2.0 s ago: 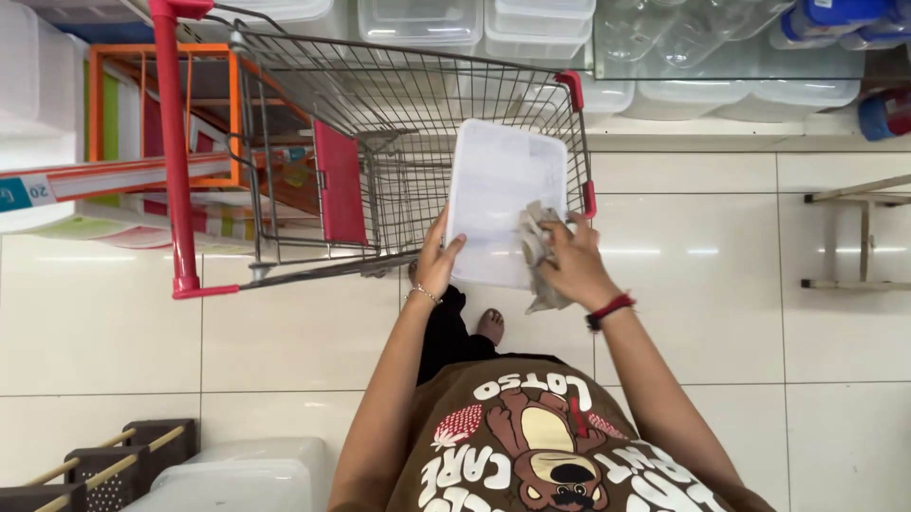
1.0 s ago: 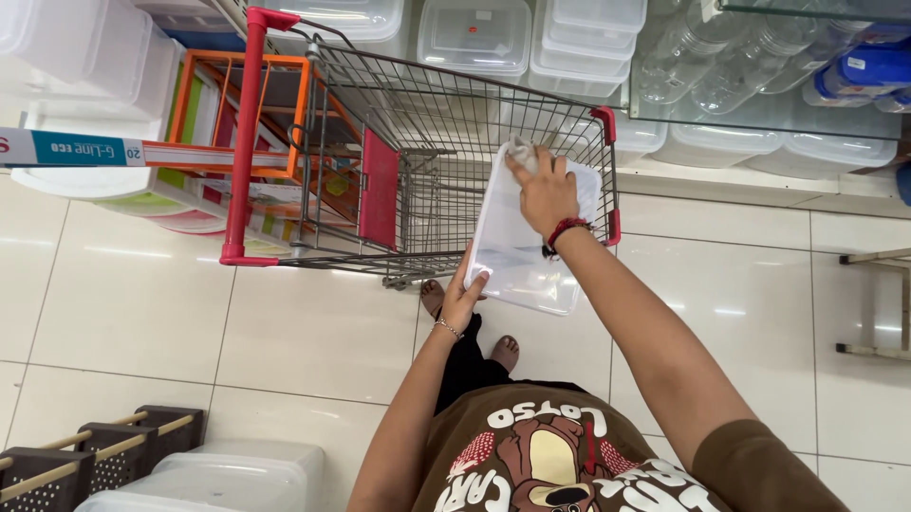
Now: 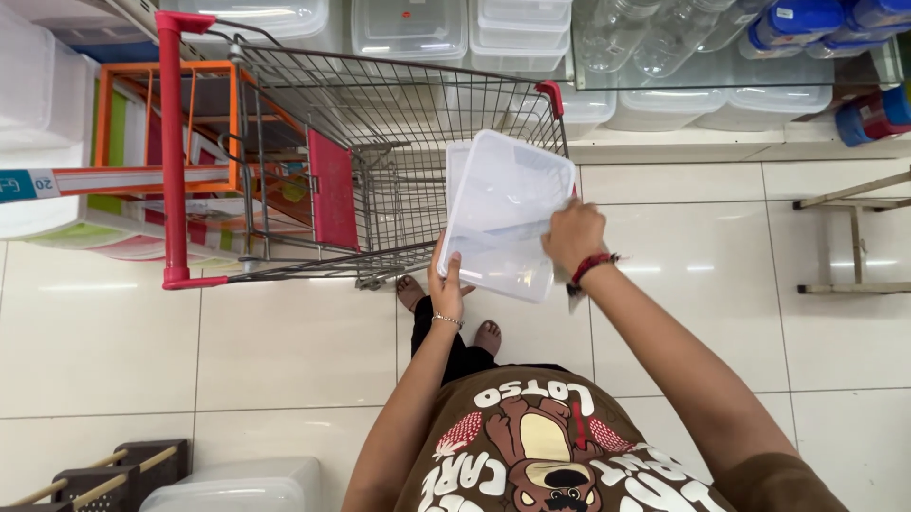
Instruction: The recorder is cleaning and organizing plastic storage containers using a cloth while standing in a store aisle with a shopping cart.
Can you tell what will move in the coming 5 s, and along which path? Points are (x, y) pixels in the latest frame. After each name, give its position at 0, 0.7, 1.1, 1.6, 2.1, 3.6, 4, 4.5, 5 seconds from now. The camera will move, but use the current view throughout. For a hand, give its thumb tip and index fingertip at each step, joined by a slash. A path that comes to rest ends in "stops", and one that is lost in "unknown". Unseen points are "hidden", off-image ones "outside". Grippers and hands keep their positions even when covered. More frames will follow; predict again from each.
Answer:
grey-beige cleaning cloth: (572, 284) (467, 264) (525, 174) (462, 214) (463, 211) (601, 136) (511, 179) (526, 168) (529, 195)
large translucent lidded container: (508, 216) (507, 211) (504, 223) (511, 220) (512, 219) (539, 199) (558, 180) (555, 180) (551, 188)
left hand: (457, 252)/(444, 231) (421, 250)/(440, 231) (448, 253)/(442, 233) (449, 254)/(443, 232) (450, 254)/(448, 231) (512, 247)/(478, 190) (518, 229)/(486, 172) (520, 230)/(483, 183) (520, 237)/(484, 190)
right hand: (546, 235)/(567, 225) (474, 286)/(454, 268) (517, 203)/(509, 168) (481, 239)/(463, 214) (481, 240)/(467, 203) (598, 151)/(607, 115) (521, 211)/(509, 180) (531, 201)/(525, 170) (538, 221)/(534, 187)

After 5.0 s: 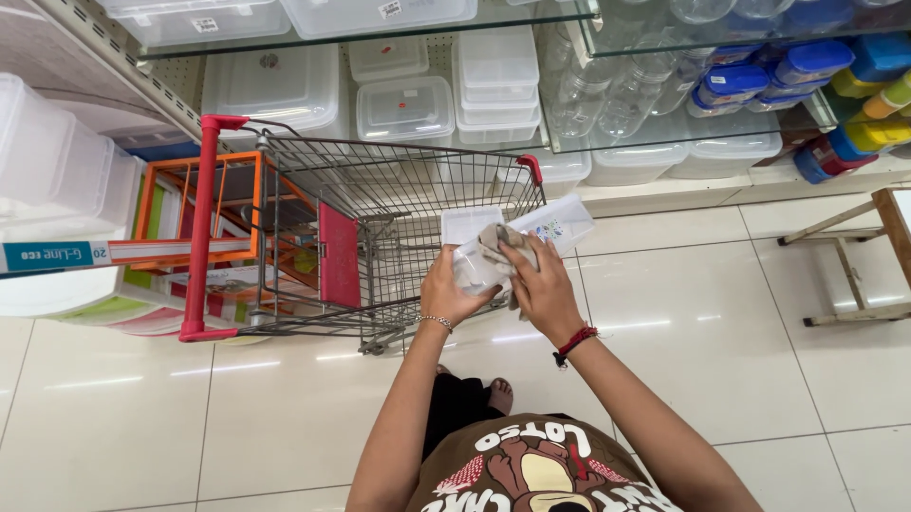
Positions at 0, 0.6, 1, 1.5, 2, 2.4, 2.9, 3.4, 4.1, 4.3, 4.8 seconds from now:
grey-beige cleaning cloth: (501, 250) (548, 234) (565, 224) (585, 215) (477, 235) (557, 206) (591, 221) (555, 237) (551, 234) (573, 235) (586, 205)
large translucent lidded container: (522, 243) (521, 248) (506, 243) (519, 237) (513, 231) (507, 243) (517, 249) (500, 260) (497, 258) (503, 255) (493, 236)
left hand: (500, 289)/(464, 250) (499, 292)/(463, 253) (481, 293)/(445, 261) (504, 271)/(471, 220) (498, 272)/(473, 227) (501, 275)/(466, 232) (483, 290)/(457, 237) (478, 296)/(464, 237) (477, 296)/(446, 253) (478, 299)/(447, 256) (482, 271)/(434, 205)
right hand: (512, 273)/(504, 243) (543, 250)/(541, 225) (566, 225)/(566, 197) (592, 208)/(596, 183) (497, 256)/(476, 225) (559, 225)/(557, 195) (601, 224)/(606, 205) (560, 250)/(559, 228) (553, 250)/(553, 233) (575, 240)/(580, 224) (596, 210)/(599, 192)

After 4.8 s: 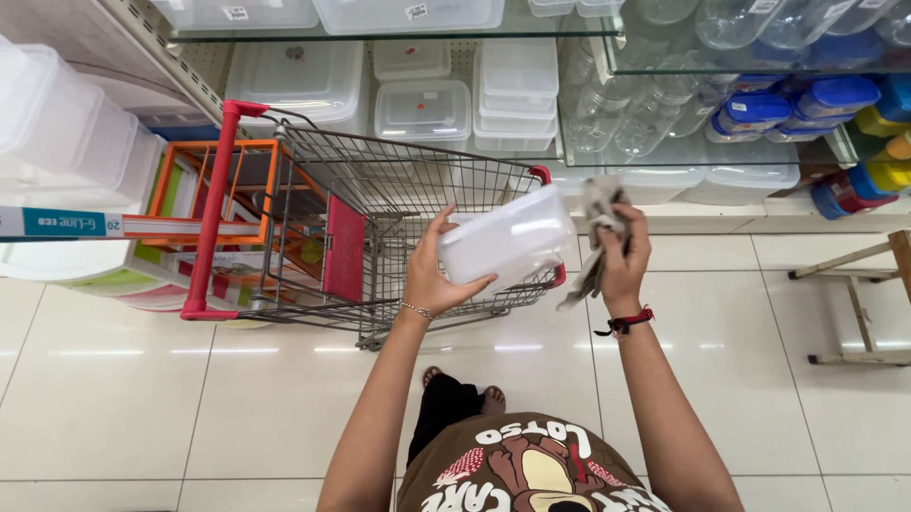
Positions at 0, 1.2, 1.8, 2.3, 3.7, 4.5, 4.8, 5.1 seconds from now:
grey-beige cleaning cloth: (601, 220) (532, 228) (461, 278) (533, 249) (526, 276) (566, 289) (602, 160) outside
large translucent lidded container: (507, 242) (498, 232) (482, 293) (474, 299) (504, 288) (503, 265) (525, 148) outside
left hand: (492, 276)/(451, 207) (501, 258)/(453, 228) (433, 329)/(426, 341) (434, 331)/(429, 344) (468, 350)/(481, 334) (464, 327)/(475, 305) (467, 231)/(479, 204) (440, 4)/outside
right hand: (611, 226)/(615, 208) (531, 248)/(529, 221) (464, 306)/(448, 267) (529, 273)/(533, 240) (528, 299)/(529, 275) (559, 269)/(553, 260) (621, 169)/(606, 147) outside

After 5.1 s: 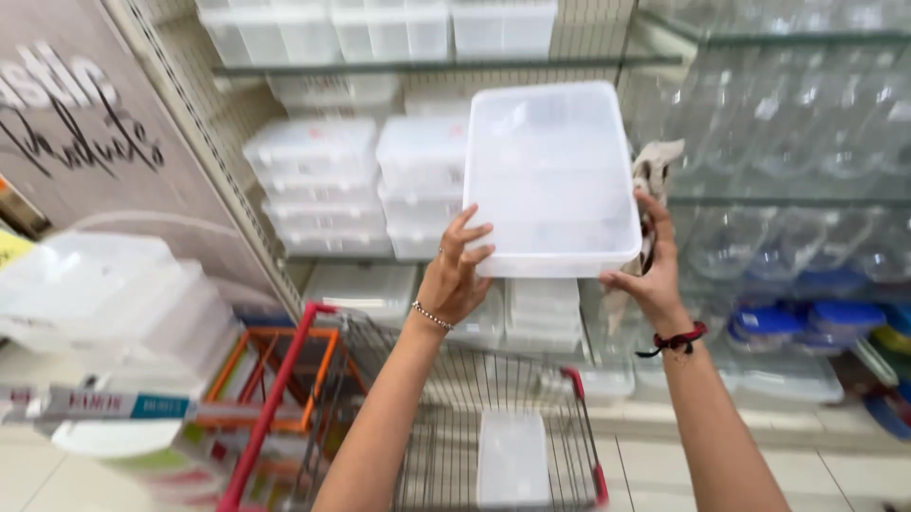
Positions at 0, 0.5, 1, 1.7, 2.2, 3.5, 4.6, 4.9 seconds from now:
grey-beige cleaning cloth: (648, 199) (613, 10) (569, 50) (595, 25) (560, 230) outside outside (562, 465)
large translucent lidded container: (551, 178) outside (511, 10) (504, 2) hidden hidden hidden hidden
translucent divided plastic container: (512, 458) (512, 458) (512, 458) (512, 458) (512, 458) outside (561, 497) (560, 511)
left hand: (486, 269)/(493, 248) (483, 63)/outside (508, 68)/(490, 9) (511, 70)/(481, 21) (524, 262)/(534, 232) (484, 509)/(478, 491) outside outside
right hand: (596, 277)/(637, 193) (563, 62)/outside (551, 40)/(566, 30) (576, 42)/(584, 30) (556, 250)/(561, 242) outside/(573, 504) outside (568, 494)/(566, 458)

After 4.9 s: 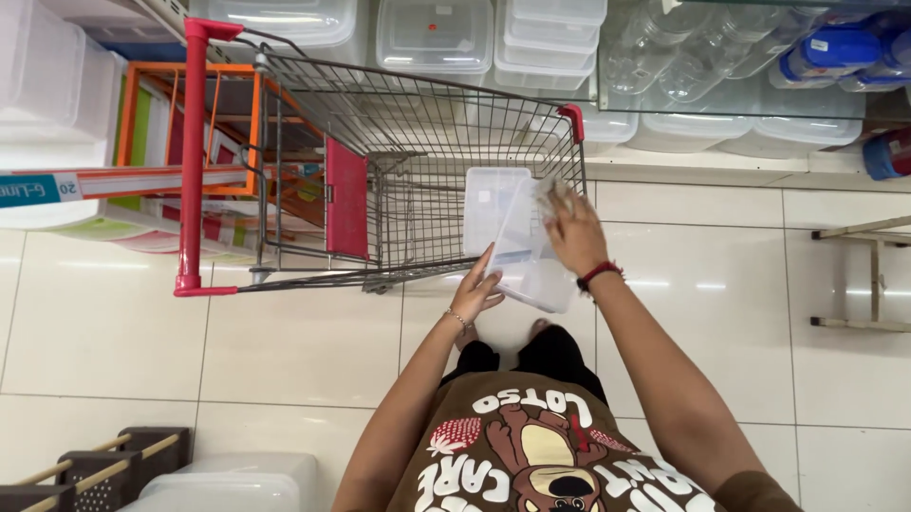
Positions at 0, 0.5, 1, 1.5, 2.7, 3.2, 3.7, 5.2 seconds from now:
grey-beige cleaning cloth: (549, 199) (532, 198) (546, 191) (563, 272) (507, 238) (506, 255) (518, 233) (609, 240)
translucent divided plastic container: (534, 246) (538, 255) (531, 243) (540, 240) (535, 230) (539, 230) (541, 240) (551, 241)
left hand: (499, 279)/(492, 248) (500, 280)/(493, 246) (497, 277)/(488, 246) (494, 268)/(487, 241) (491, 263)/(479, 243) (491, 268)/(482, 242) (500, 278)/(486, 242) (509, 270)/(483, 237)
right hand: (552, 224)/(554, 193) (534, 221)/(527, 194) (559, 215)/(539, 190) (582, 287)/(564, 279) (522, 262)/(505, 234) (513, 272)/(499, 260) (524, 254)/(511, 240) (581, 248)/(618, 218)

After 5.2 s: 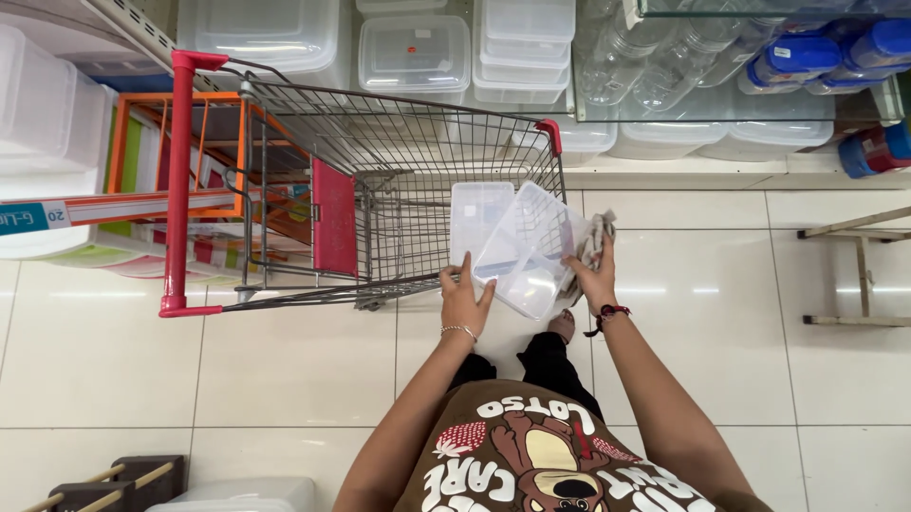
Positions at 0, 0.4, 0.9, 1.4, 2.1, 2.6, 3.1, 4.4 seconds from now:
grey-beige cleaning cloth: (591, 249) (581, 261) (499, 255) (528, 236) (585, 180) (551, 216) (508, 220) (574, 214)
translucent divided plastic container: (531, 252) (518, 255) (533, 234) (525, 241) (523, 211) (525, 227) (528, 222) (524, 234)
left hand: (494, 282)/(468, 251) (506, 313)/(535, 281) (508, 275)/(490, 245) (504, 278)/(488, 244) (508, 237)/(481, 207) (516, 258)/(497, 223) (508, 249)/(487, 216) (514, 261)/(487, 231)
right hand: (564, 258)/(599, 227) (565, 256)/(594, 238) (498, 279)/(500, 252) (525, 259)/(528, 233) (575, 195)/(587, 167) (543, 238)/(554, 221) (505, 245)/(509, 211) (566, 230)/(571, 211)

